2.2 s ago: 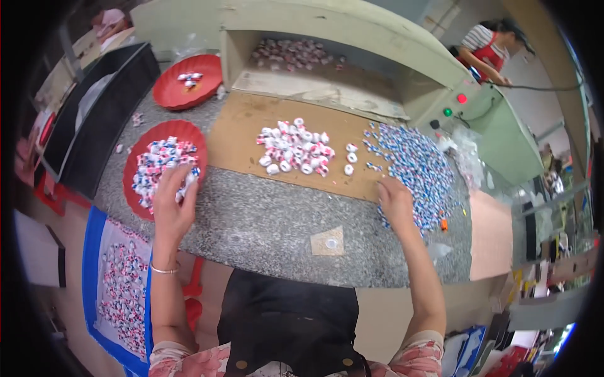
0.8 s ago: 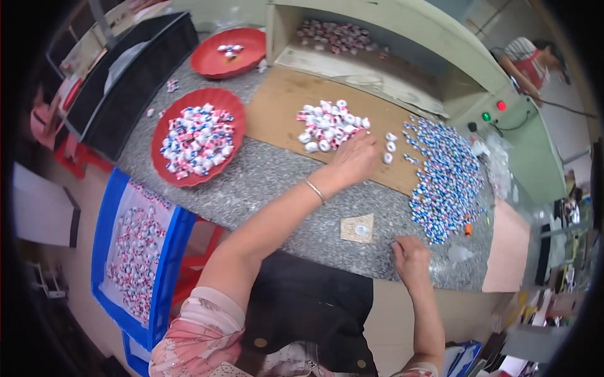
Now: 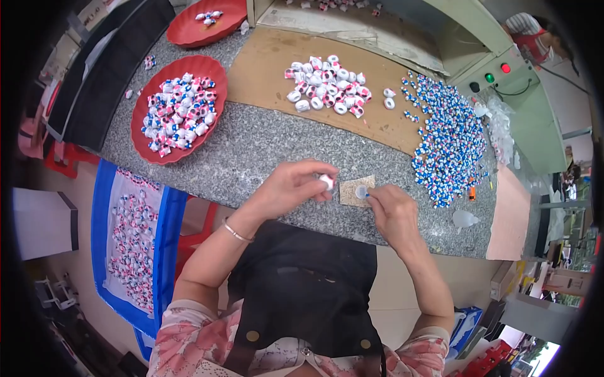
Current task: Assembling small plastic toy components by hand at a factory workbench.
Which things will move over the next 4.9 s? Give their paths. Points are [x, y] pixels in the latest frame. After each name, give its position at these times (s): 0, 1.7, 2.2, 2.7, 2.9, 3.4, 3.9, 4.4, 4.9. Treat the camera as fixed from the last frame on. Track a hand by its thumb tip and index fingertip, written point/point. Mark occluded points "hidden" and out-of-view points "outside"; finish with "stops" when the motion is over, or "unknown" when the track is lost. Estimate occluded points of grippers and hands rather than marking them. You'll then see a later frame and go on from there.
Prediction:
white and pink toy body: [327, 182] [358, 214] hidden hidden hidden hidden hidden hidden hidden
white and pink toy body: [389, 103] [389, 103] [389, 103] [367, 129] [356, 142] [325, 179] [326, 194] [354, 206] [346, 224]
small blue toy figure: [365, 195] [363, 212] hidden hidden hidden hidden hidden hidden hidden
small blue toy figure: hidden hidden hidden [401, 159] [392, 198] [366, 196] [360, 194] [363, 202] [352, 221]
left hand: [326, 189]/[336, 175] [353, 211]/[365, 211] [189, 112]/[188, 92] [382, 110]/[386, 105] [386, 112]/[388, 109] [323, 186]/[331, 171] [325, 205]/[331, 185] [349, 214]/[356, 196] [342, 225]/[355, 221]
right hand: [372, 198]/[372, 194] [361, 219]/[361, 213] [422, 156]/[420, 149] [406, 176]/[405, 167] [395, 203]/[393, 196] [373, 200]/[374, 196] [366, 196]/[365, 192] [366, 208]/[363, 203] [352, 226]/[351, 219]

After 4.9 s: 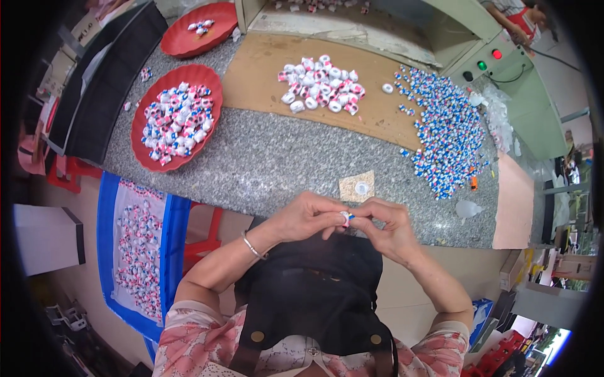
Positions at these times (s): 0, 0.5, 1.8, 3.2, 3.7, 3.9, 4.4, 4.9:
white and pink toy body: [344, 219] [302, 158] hidden hidden hidden hidden hidden hidden
white and pink toy body: [387, 88] [387, 88] [399, 108] [347, 193] [356, 209] [342, 202] [233, 128] hidden
white and pink toy body: [296, 107] [296, 107] [296, 107] [296, 107] [296, 107] [296, 107] [296, 107] [303, 136]
small blue toy figure: [351, 217] [307, 149] hidden hidden hidden hidden hidden hidden
small blue toy figure: hidden hidden [388, 199] [369, 189] [363, 209] [348, 203] [245, 121] hidden
left hand: [342, 220]/[355, 216] [295, 153]/[305, 150] [396, 118]/[399, 107] [345, 203]/[350, 186] [352, 210]/[364, 206] [337, 204]/[348, 198] [235, 130]/[240, 123] [294, 116]/[293, 103]
right hand: [352, 222]/[350, 214] [411, 155]/[409, 150] [395, 206]/[391, 197] [370, 194]/[367, 189] [362, 215]/[362, 210] [347, 210]/[346, 201] [417, 168]/[414, 161] [395, 180]/[394, 174]

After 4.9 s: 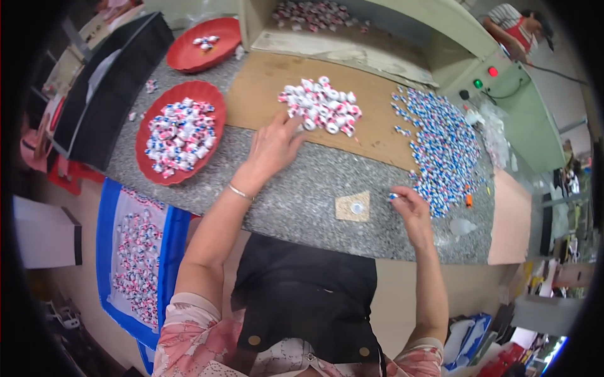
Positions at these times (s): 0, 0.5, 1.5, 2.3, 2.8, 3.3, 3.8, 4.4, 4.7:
white and pink toy body: [305, 158] [311, 192] [332, 214] [340, 237] hidden hidden hidden hidden hidden
white and pink toy body: [310, 124] [310, 124] [310, 124] [310, 124] [310, 124] [304, 160] [298, 200] [330, 209] [349, 220]
small blue toy figure: [393, 196] [394, 210] [360, 207] [345, 236] hidden hidden hidden hidden hidden
small blue toy figure: hidden hidden hidden hidden hidden [392, 207] [363, 206] [361, 207] [358, 216]
left hand: [298, 136]/[297, 123] [306, 195]/[313, 182] [335, 223]/[337, 208] [339, 239]/[347, 236] [194, 129]/[189, 107] [320, 131]/[315, 118] [301, 209]/[310, 194] [330, 220]/[334, 204] [344, 227]/[350, 212]
right hand: [393, 200]/[392, 194] [396, 212]/[395, 208] [365, 211]/[365, 204] [346, 241]/[346, 237] [417, 203]/[415, 196] [393, 210]/[393, 204] [367, 210]/[366, 207] [367, 210]/[367, 203] [361, 222]/[358, 219]

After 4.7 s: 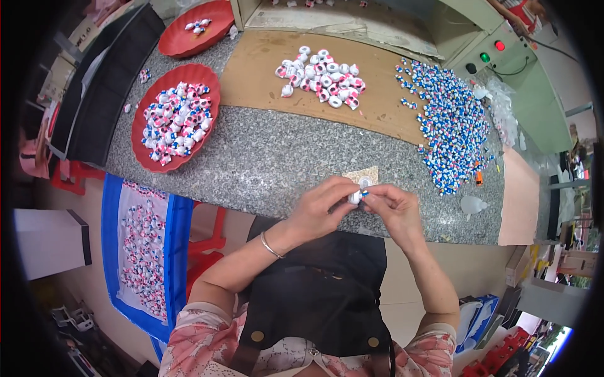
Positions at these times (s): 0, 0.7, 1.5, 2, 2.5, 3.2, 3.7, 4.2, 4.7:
white and pink toy body: [355, 197] [334, 209] hidden hidden hidden hidden hidden hidden hidden
white and pink toy body: [287, 90] [287, 90] [290, 90] [323, 177] [323, 188] [328, 186] [326, 181] [339, 188] [354, 204]
small blue toy figure: [364, 192] [341, 209] hidden hidden hidden hidden hidden hidden hidden
small blue toy figure: hidden hidden hidden [406, 184] [395, 179] [403, 182] [366, 183] [368, 181] [362, 204]
left hand: [350, 204]/[356, 188] [335, 212]/[346, 207] [294, 95]/[289, 82] [323, 185]/[330, 166] [324, 200]/[331, 181] [328, 198]/[332, 177] [328, 194]/[330, 172] [340, 198]/[343, 179] [350, 206]/[361, 197]
right hand: [368, 198]/[365, 195] [345, 216]/[342, 207] [411, 180]/[407, 171] [415, 187]/[408, 178] [401, 187]/[398, 175] [407, 180]/[406, 173] [374, 185]/[374, 183] [372, 187]/[372, 181] [363, 210]/[362, 203]

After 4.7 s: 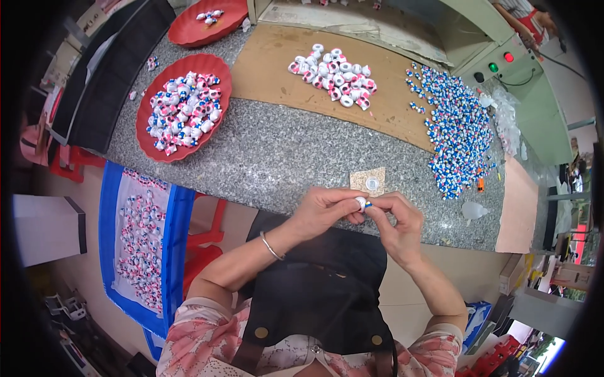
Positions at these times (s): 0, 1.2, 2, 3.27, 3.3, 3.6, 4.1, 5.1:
white and pink toy body: hidden hidden [312, 128] [333, 194] [336, 194] [348, 188] [358, 209] hidden
small blue toy figure: hidden hidden [405, 191] [374, 182] [374, 182] [376, 182] [365, 208] hidden
left hand: [356, 205]/[367, 197] [234, 96]/[233, 76] [315, 133]/[317, 120] [331, 205]/[338, 186] [335, 205]/[341, 187] [347, 199]/[352, 180] [357, 211]/[368, 205] [279, 92]/[282, 79]
right hand: [368, 209]/[368, 202] [412, 109]/[410, 101] [408, 196]/[407, 191] [382, 185]/[381, 185] [381, 185]/[381, 185] [380, 187]/[380, 183] [368, 213]/[366, 208] [431, 168]/[426, 163]

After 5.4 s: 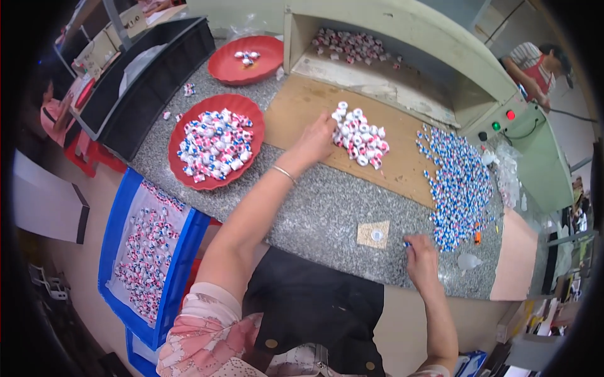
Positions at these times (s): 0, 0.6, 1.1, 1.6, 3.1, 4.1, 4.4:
white and pink toy body: hidden [316, 197] [342, 229] [341, 234] [273, 168] hidden hidden
white and pink toy body: hidden hidden hidden hidden hidden [326, 144] [329, 216]
small blue toy figure: [407, 244] [387, 249] [397, 245] [379, 234] [280, 163] hidden hidden
left hand: [331, 137]/[333, 127] [312, 203]/[320, 187] [338, 236]/[347, 220] [341, 244]/[347, 226] [274, 173]/[277, 162] [332, 153]/[335, 143] [326, 222]/[338, 210]
right hand: [411, 247]/[407, 240] [392, 255]/[393, 244] [401, 248]/[400, 242] [385, 237]/[383, 234] [425, 224]/[424, 215] [410, 242]/[409, 236] [407, 239]/[406, 234]

